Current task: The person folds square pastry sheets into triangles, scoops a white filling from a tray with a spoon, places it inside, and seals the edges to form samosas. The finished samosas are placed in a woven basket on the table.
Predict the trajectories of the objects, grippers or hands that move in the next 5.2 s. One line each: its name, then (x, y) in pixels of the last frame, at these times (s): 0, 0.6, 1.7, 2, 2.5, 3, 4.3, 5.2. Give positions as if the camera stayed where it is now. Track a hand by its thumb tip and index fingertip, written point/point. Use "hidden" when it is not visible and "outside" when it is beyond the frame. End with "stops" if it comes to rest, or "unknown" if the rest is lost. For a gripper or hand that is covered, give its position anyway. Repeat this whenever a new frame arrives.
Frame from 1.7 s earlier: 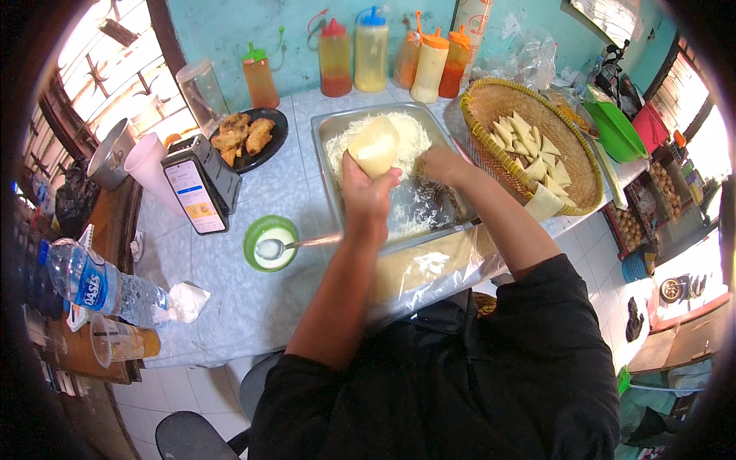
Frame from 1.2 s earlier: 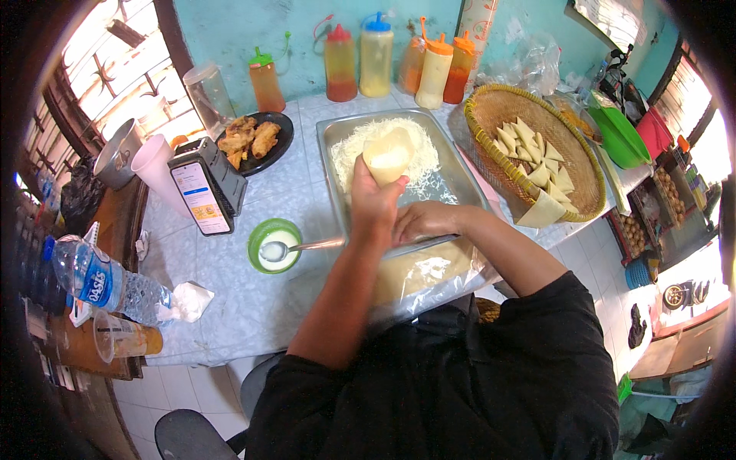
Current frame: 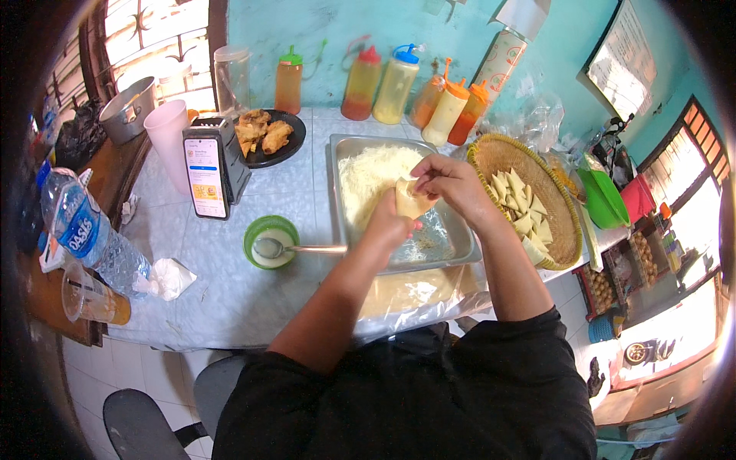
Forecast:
folded samosa pastry wrapper: (412, 199) (417, 202) (420, 195) (418, 200) (421, 206) (421, 204) (444, 211) (448, 222)
left hand: (418, 220)/(414, 196) (426, 206)/(425, 203) (421, 215)/(414, 182) (423, 220)/(422, 198) (426, 202)/(430, 201) (431, 202)/(435, 201) (439, 213)/(444, 208) (419, 198)/(435, 202)
right hand: (426, 186)/(416, 177) (426, 191)/(413, 176) (458, 197)/(455, 185) (442, 193)/(431, 185) (439, 182)/(427, 170) (436, 186)/(424, 172) (446, 218)/(435, 193) (436, 226)/(437, 201)

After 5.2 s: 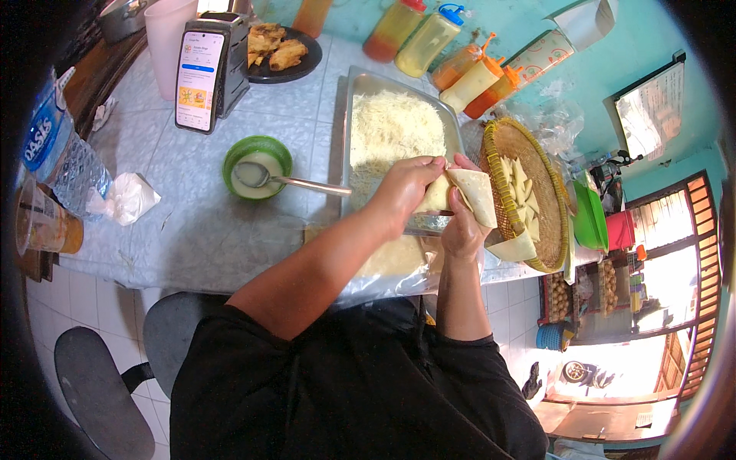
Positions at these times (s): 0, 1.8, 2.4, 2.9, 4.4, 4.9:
folded samosa pastry wrapper: (463, 192) (436, 208) (414, 176) (406, 180) (436, 155) (454, 187)
left hand: (441, 157)/(453, 167) (446, 192)/(447, 199) (417, 146)/(432, 163) (404, 142)/(419, 160) (436, 166)/(438, 147) (449, 190)/(449, 176)
right hand: (451, 192)/(457, 166) (428, 220)/(424, 188) (421, 189)/(425, 178) (414, 207)/(424, 171) (435, 205)/(447, 179) (466, 200)/(456, 174)

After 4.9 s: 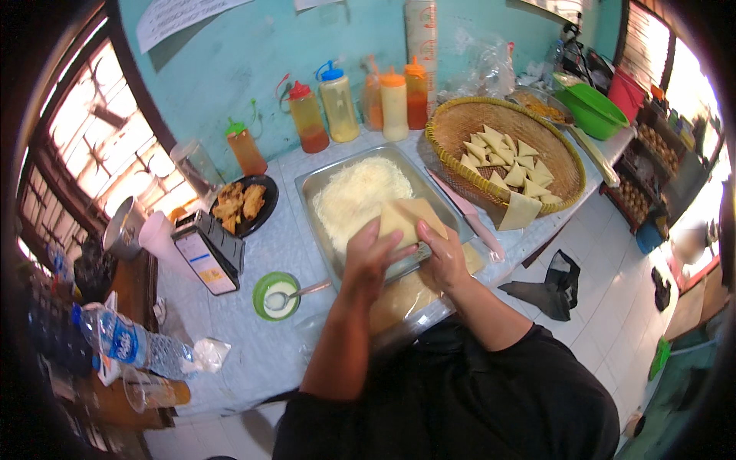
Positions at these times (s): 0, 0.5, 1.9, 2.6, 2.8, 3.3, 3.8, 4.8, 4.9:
folded samosa pastry wrapper: (407, 221) (406, 242) (244, 298) (260, 301) (262, 300) (261, 301) (272, 300) (364, 312) (382, 301)
metal spoon: (296, 294) (296, 294) (299, 288) (301, 280) (303, 287) (295, 281) (290, 285) (302, 293) (302, 293)
left hand: (398, 230)/(402, 212) (383, 223)/(404, 216) (231, 299)/(236, 289) (244, 297)/(253, 291) (247, 297)/(255, 291) (251, 295)/(255, 292) (257, 298)/(261, 292) (365, 321)/(328, 277) (385, 307)/(354, 268)
right hand: (420, 224)/(404, 208) (420, 254)/(402, 221) (324, 285)/(303, 280) (325, 285)/(312, 282) (329, 284)/(313, 280) (330, 289)/(306, 278) (324, 295)/(303, 282) (381, 336)/(362, 291) (401, 325)/(392, 279)

